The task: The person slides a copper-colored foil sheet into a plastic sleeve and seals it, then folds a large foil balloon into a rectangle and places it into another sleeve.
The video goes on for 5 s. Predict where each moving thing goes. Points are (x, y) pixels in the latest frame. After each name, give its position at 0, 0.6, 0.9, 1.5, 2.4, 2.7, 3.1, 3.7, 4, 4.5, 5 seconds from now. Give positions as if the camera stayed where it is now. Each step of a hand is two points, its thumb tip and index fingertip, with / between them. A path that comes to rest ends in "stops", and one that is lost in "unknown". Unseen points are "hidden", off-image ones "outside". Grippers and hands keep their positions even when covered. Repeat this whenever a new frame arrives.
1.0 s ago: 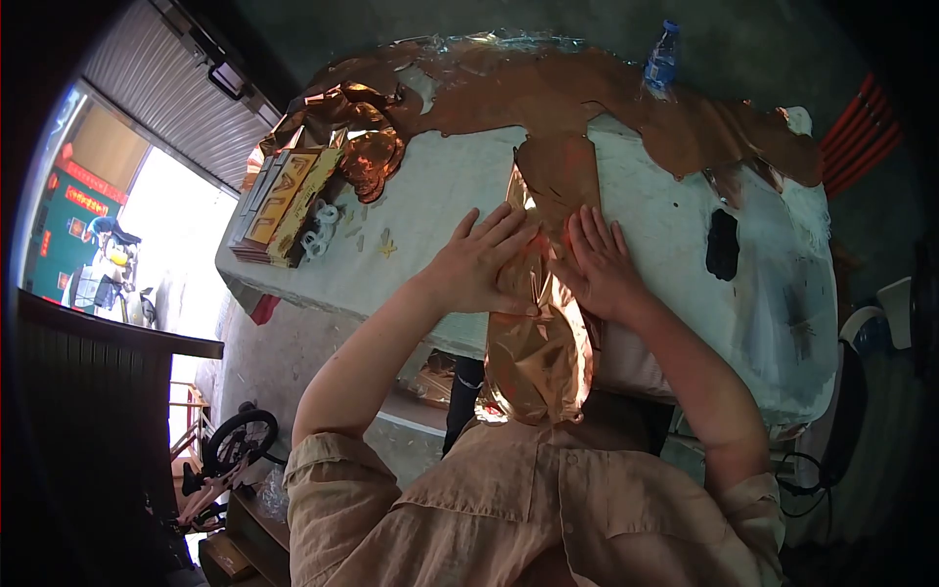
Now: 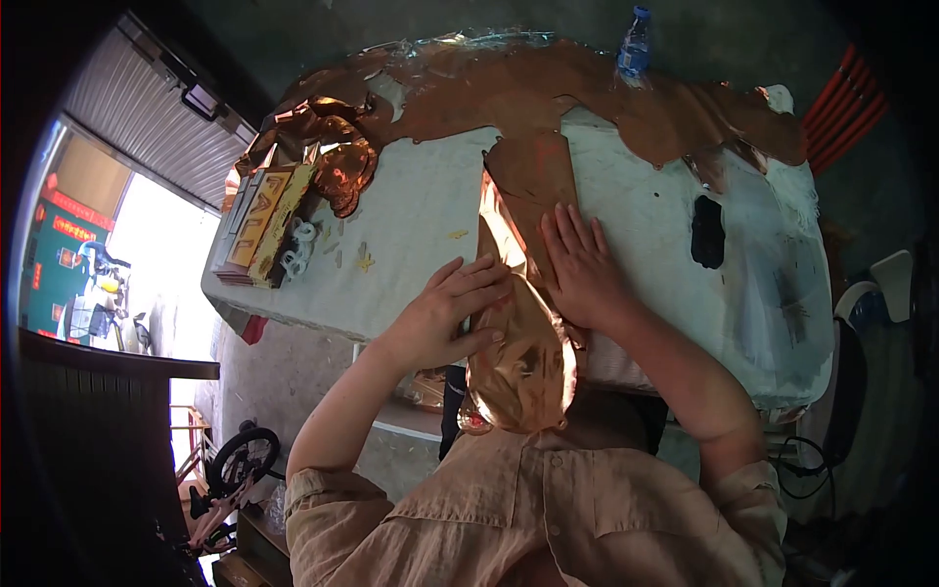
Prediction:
large copper foil balloon: (528, 286) (527, 284) (525, 285) (527, 279) (525, 282) (522, 293) (529, 291) (529, 286) (537, 261) (528, 217) (525, 221)
right hand: (536, 270)/(551, 217) (528, 268)/(553, 213) (529, 270)/(554, 213) (539, 273)/(551, 214) (540, 276)/(552, 214) (539, 292)/(548, 227) (544, 296)/(551, 231) (573, 315)/(543, 294) (566, 301)/(554, 292) (557, 242)/(549, 239) (557, 243)/(547, 243)

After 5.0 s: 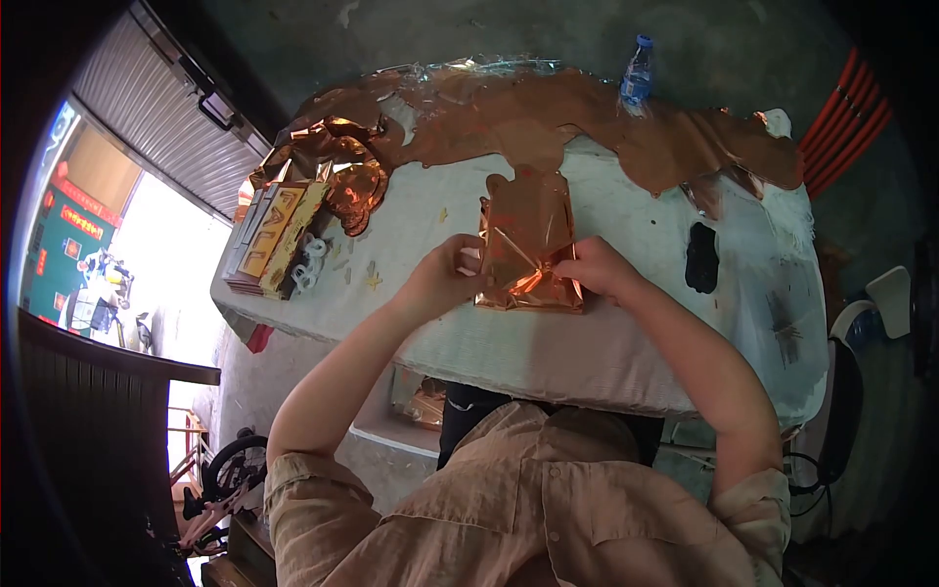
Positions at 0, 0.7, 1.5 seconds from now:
left hand: (494, 287)/(487, 259) (488, 327)/(499, 298) (486, 349)/(496, 296)
right hand: (556, 268)/(547, 268) (552, 272)/(552, 268) (545, 328)/(539, 273)

